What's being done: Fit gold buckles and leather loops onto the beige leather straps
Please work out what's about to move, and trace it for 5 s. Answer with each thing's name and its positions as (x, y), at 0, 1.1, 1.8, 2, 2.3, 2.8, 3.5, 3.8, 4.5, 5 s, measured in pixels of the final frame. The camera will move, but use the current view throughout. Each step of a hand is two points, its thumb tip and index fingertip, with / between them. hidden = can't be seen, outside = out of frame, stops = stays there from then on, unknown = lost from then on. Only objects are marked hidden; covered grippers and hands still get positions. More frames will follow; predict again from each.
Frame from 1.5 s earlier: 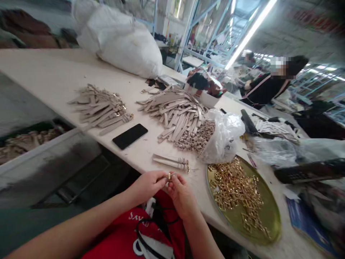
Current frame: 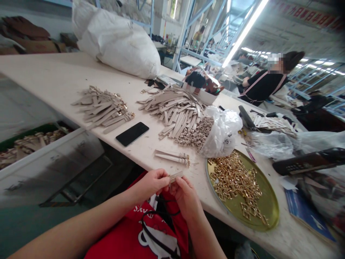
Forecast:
beige leather strap with gold buckle: (174, 177) (171, 178) (176, 176) (176, 176) (176, 176) (178, 173) (175, 152) (176, 153) (172, 169) (173, 167)
small beige leather loop: hidden hidden hidden hidden hidden hidden (190, 144) (180, 155) (177, 167) (175, 166)
left hand: (173, 180)/(168, 184) (170, 182)/(170, 184) (174, 181)/(171, 185) (172, 182)/(170, 185) (172, 180)/(169, 184) (176, 175)/(167, 177) (174, 152)/(172, 157) (176, 154)/(173, 159) (170, 171)/(167, 177) (172, 170)/(171, 174)
right hand: (175, 177)/(175, 181) (176, 175)/(173, 179) (176, 178)/(173, 180) (177, 177)/(173, 179) (174, 178)/(173, 177) (175, 176)/(176, 178) (190, 146)/(189, 147) (184, 154)/(185, 155) (179, 167)/(178, 166) (177, 167)/(177, 163)

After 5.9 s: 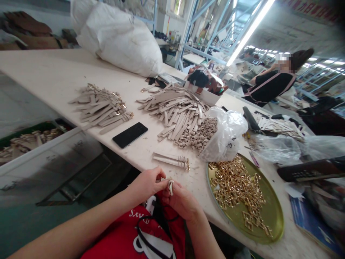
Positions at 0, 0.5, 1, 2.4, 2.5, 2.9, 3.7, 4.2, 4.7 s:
beige leather strap with gold buckle: (168, 184) (166, 186) (164, 194) (162, 193) (163, 192) (169, 183) (161, 156) (164, 159) (164, 159)
beige leather strap: hidden hidden hidden hidden hidden hidden (167, 128) (154, 121) (145, 179)
small beige leather loop: (169, 180) (165, 187) (163, 194) (162, 194) (162, 193) (169, 182) hidden hidden hidden
left hand: (170, 182)/(165, 182) (166, 195)/(166, 188) (166, 197)/(166, 194) (163, 199)/(160, 200) (165, 197)/(162, 198) (169, 184)/(166, 184) (169, 130)/(167, 129) (157, 114)/(154, 114) (160, 166)/(161, 155)
right hand: (172, 183)/(167, 185) (170, 185)/(174, 179) (170, 194)/(165, 195) (167, 194)/(166, 195) (168, 193)/(165, 194) (173, 178)/(170, 177) (173, 155)/(173, 152) (180, 153)/(182, 147) (180, 148)/(179, 150)

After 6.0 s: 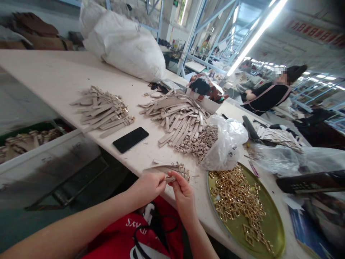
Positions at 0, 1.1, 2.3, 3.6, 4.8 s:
beige leather strap: (168, 179) (174, 175) (169, 177) stops
gold buckle: hidden (206, 174) (172, 189) (174, 185) (174, 184)
left hand: (166, 181)/(162, 188) (174, 178)/(170, 186) (171, 186)/(170, 187) (170, 181)/(169, 181) (168, 182)/(167, 189)
right hand: (173, 181)/(170, 173) (204, 175)/(201, 175) (175, 190)/(171, 184) (174, 187)/(173, 176) (177, 187)/(177, 183)

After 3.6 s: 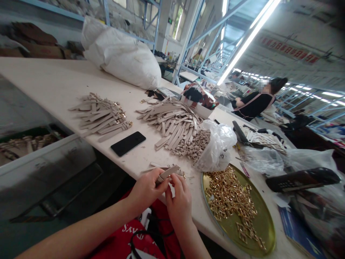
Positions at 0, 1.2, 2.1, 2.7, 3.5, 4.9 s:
beige leather strap: (166, 174) (166, 175) (172, 186) (169, 195) (169, 169) (167, 179)
gold buckle: (170, 183) (171, 183) (164, 186) (162, 190) hidden hidden
small beige leather loop: hidden hidden hidden hidden (180, 155) (171, 176)
left hand: (167, 179)/(166, 180) (165, 181)/(164, 188) (165, 192)/(165, 193) (164, 196)/(160, 200) (170, 172)/(167, 177) (168, 182)/(164, 187)
right hand: (170, 185)/(170, 175) (173, 185)/(173, 182) (169, 188)/(168, 186) (168, 196)/(168, 199) (181, 157)/(180, 157) (172, 178)/(172, 171)

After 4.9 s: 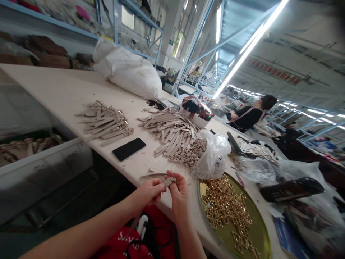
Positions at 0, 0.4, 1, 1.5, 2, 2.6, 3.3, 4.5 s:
beige leather strap: (166, 183) (165, 181) (169, 178) (168, 183) (167, 191) (162, 200) (158, 203) (155, 214)
gold buckle: hidden hidden hidden hidden (161, 189) (161, 194) (166, 200) (167, 214)
left hand: (167, 185)/(164, 190) (169, 180)/(163, 187) (172, 178)/(172, 183) (169, 185)/(171, 187) (162, 194)/(165, 185) (162, 198)/(157, 195) (162, 199)/(160, 199) (160, 215)/(159, 214)
right hand: (171, 181)/(171, 175) (174, 178)/(169, 174) (174, 178)/(174, 169) (175, 179)/(172, 178) (180, 189)/(169, 194) (165, 200)/(161, 192) (162, 202)/(164, 200) (159, 211)/(161, 215)

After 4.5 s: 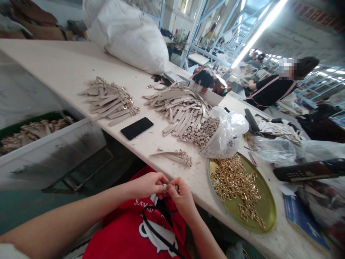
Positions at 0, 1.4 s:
beige leather strap: (165, 188) (180, 155)
left hand: (170, 189)/(168, 188) (174, 160)/(175, 156)
right hand: (169, 186)/(170, 188) (184, 152)/(182, 151)

